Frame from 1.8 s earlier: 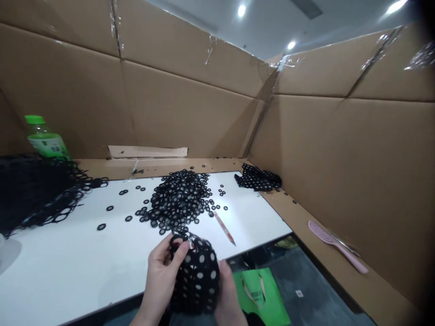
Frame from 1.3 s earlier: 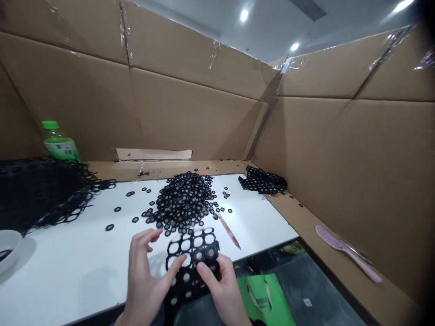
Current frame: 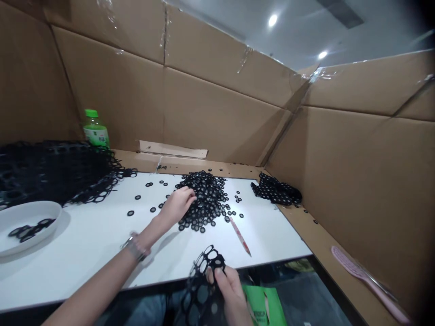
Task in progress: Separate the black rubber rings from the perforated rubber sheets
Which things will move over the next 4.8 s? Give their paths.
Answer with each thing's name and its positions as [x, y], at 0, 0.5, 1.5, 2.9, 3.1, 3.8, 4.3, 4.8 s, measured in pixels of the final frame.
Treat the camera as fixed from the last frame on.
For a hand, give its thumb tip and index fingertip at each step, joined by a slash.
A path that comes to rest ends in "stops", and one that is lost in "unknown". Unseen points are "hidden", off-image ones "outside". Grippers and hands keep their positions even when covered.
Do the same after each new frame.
black perforated rubber sheet: [202, 290] [189, 291] [224, 293] [208, 275] [209, 279] [203, 302] [205, 283] [210, 270]
left hand: [194, 197]/[193, 201] [211, 260]/[199, 264] [203, 203]/[201, 203] [213, 267]/[216, 263] [212, 261]/[216, 260] [219, 254]/[213, 273] [210, 242]/[204, 260] [198, 260]/[197, 254]
right hand: [218, 265]/[212, 282] [203, 263]/[204, 277] [231, 254]/[228, 257] [218, 261]/[217, 268] [216, 269]/[217, 274] [220, 269]/[219, 277] [216, 275]/[215, 261] [208, 278]/[216, 264]

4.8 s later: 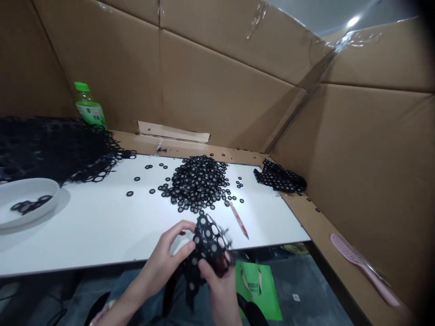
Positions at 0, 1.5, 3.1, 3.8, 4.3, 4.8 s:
black perforated rubber sheet: [206, 251] [198, 279] [218, 269] [203, 284] [195, 278] [216, 262]
left hand: [194, 241]/[194, 235] [202, 253]/[199, 261] [194, 176]/[189, 182] [213, 244]/[202, 249] [202, 251]/[203, 262] [182, 211]/[185, 214]
right hand: [203, 258]/[213, 245] [207, 259]/[204, 269] [228, 243]/[224, 256] [217, 246]/[221, 230] [211, 248]/[212, 256] [238, 238]/[235, 233]

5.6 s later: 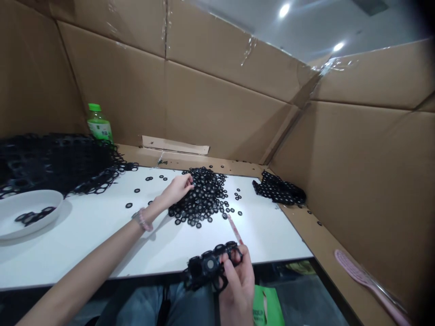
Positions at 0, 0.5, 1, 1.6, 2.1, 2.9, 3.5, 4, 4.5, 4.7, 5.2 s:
black perforated rubber sheet: [209, 266] [208, 254] [194, 278] outside outside hidden outside [201, 298] [198, 254] [183, 258] [188, 256]
left hand: [194, 185]/[193, 185] [172, 234]/[186, 241] [183, 258]/[181, 255] [176, 308]/[148, 304] outside unknown
right hand: [226, 257]/[233, 260] [211, 268]/[215, 295] [210, 298]/[214, 308] [169, 320]/[169, 292] outside unknown

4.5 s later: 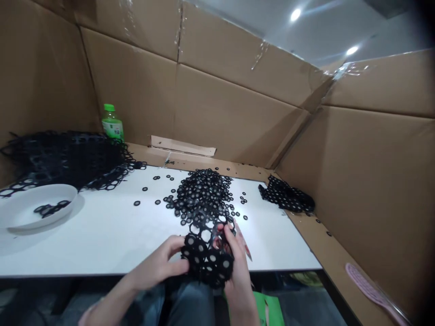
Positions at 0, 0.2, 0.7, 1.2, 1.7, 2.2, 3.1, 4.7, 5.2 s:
black perforated rubber sheet: [206, 256] [190, 259] [196, 257] [202, 257] [230, 247] [244, 264] outside hidden hidden
black rubber ring: hidden hidden hidden [209, 222] [171, 184] hidden hidden hidden hidden
left hand: [189, 243]/[195, 242] [185, 244]/[184, 239] [193, 248]/[193, 245] [206, 221]/[208, 228] [171, 183]/[174, 185] [186, 185]/[188, 183] [187, 282]/[188, 275] [127, 288]/[142, 285] [186, 196]/[193, 189]
right hand: [227, 225]/[223, 225] [219, 244]/[210, 237] [200, 251]/[203, 247] [217, 224]/[218, 225] [246, 223]/[247, 228] [266, 246]/[265, 247] outside unknown

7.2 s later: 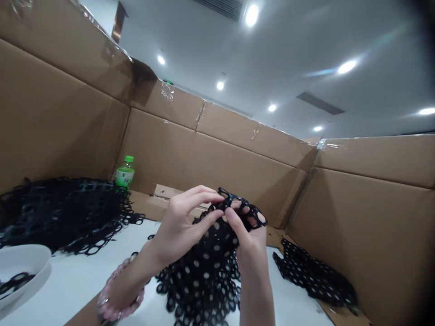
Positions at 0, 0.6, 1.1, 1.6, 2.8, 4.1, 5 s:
black perforated rubber sheet: [214, 243] [212, 242] [209, 238] [211, 235] [224, 225] [209, 228] [207, 262]
left hand: [223, 212]/[226, 203] [220, 202]/[225, 202] [218, 198]/[222, 199] [220, 206]/[221, 208] [221, 206]/[221, 217] [214, 201]/[214, 203] [221, 212]/[227, 209]
right hand: [229, 209]/[229, 208] [224, 207]/[223, 204] [224, 206]/[225, 202] [228, 207]/[227, 204] [237, 198]/[236, 201] [231, 213]/[228, 211] [223, 213]/[221, 216]

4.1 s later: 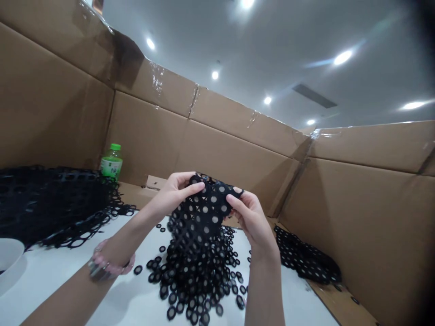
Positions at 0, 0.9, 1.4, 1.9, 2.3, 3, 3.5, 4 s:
black perforated rubber sheet: [203, 213] [200, 247] [210, 215] hidden hidden hidden hidden hidden
left hand: [208, 185]/[209, 188] [215, 194]/[222, 192] [210, 199]/[220, 190] unknown
right hand: [226, 196]/[223, 195] [218, 196]/[215, 199] [242, 223]/[234, 229] unknown

